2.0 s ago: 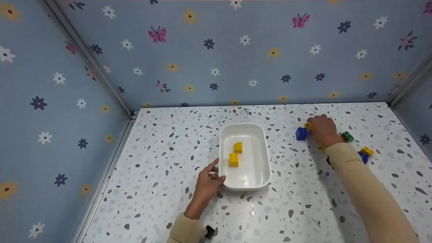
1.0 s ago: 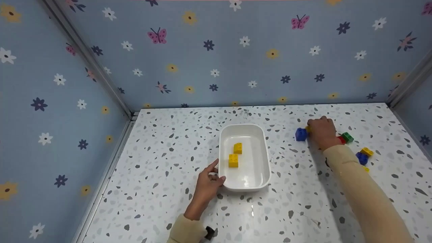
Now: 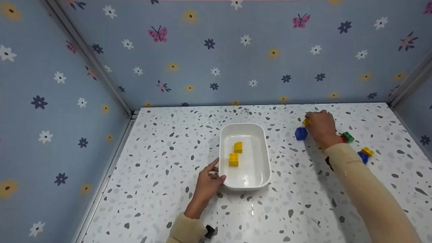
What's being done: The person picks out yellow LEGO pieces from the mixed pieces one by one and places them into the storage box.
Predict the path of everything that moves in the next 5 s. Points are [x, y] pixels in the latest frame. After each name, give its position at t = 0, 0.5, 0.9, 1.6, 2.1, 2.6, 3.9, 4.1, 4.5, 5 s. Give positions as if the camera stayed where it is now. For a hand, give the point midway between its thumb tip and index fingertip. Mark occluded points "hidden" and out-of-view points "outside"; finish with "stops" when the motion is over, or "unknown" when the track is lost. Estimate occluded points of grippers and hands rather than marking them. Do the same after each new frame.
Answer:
small yellow LEGO brick: [306, 122] [300, 118] [287, 118] [267, 124] [257, 132] [253, 139] [249, 143] stops
right hand: [301, 118] [294, 114] [281, 115] [260, 122] [249, 130] [246, 137] stops

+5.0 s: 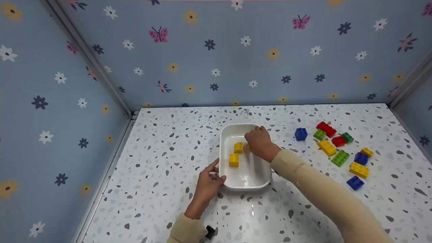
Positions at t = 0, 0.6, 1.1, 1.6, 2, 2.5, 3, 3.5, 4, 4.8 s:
right hand: [245, 138] [242, 139] [241, 140] [242, 141] [242, 141] [242, 139] [249, 133] [260, 131] [274, 133] [291, 135]

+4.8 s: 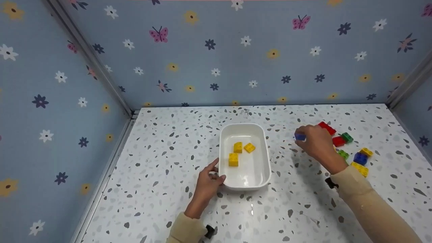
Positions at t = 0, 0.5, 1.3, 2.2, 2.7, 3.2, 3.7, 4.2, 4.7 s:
long yellow LEGO brick: [326, 147] [326, 147] [326, 147] [325, 147] [325, 146] [325, 146] [321, 143] [313, 142] [304, 139]
right hand: [291, 135] [302, 139] [316, 143] [321, 146] [321, 144] [321, 144] [317, 141] [309, 140] [301, 138]

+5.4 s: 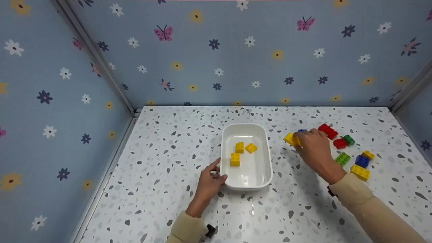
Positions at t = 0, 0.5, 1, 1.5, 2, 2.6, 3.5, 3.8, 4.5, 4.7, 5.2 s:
long yellow LEGO brick: [292, 140] [284, 138] [277, 138] [268, 139] [258, 145] [254, 150] [250, 154] [248, 156] stops
right hand: [289, 139] [280, 137] [274, 137] [264, 139] [255, 144] [249, 147] [246, 151] stops

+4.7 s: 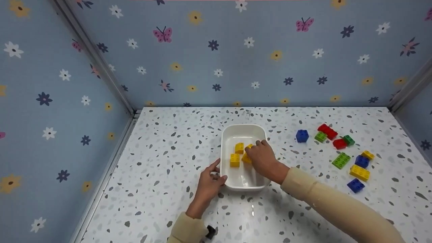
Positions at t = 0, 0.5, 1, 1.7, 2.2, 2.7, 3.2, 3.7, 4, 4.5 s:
right hand: [245, 152] [246, 153] [245, 153] [257, 146] [274, 142] [288, 144] [305, 149] [318, 154] [325, 157] [337, 161]

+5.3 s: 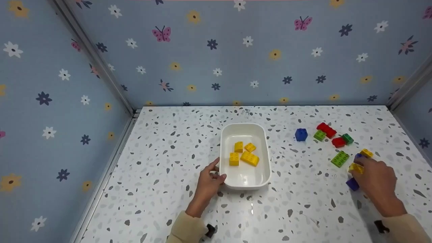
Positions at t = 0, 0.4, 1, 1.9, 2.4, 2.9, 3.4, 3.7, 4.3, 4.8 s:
long yellow LEGO brick: [356, 169] [358, 169] [358, 169] [355, 166] [346, 160] [330, 155] [320, 152] [314, 150] [298, 144] [287, 143]
right hand: [349, 164] [352, 166] [355, 167] [350, 165] [340, 158] [324, 153] [314, 151] [308, 148] [293, 143] [281, 142]

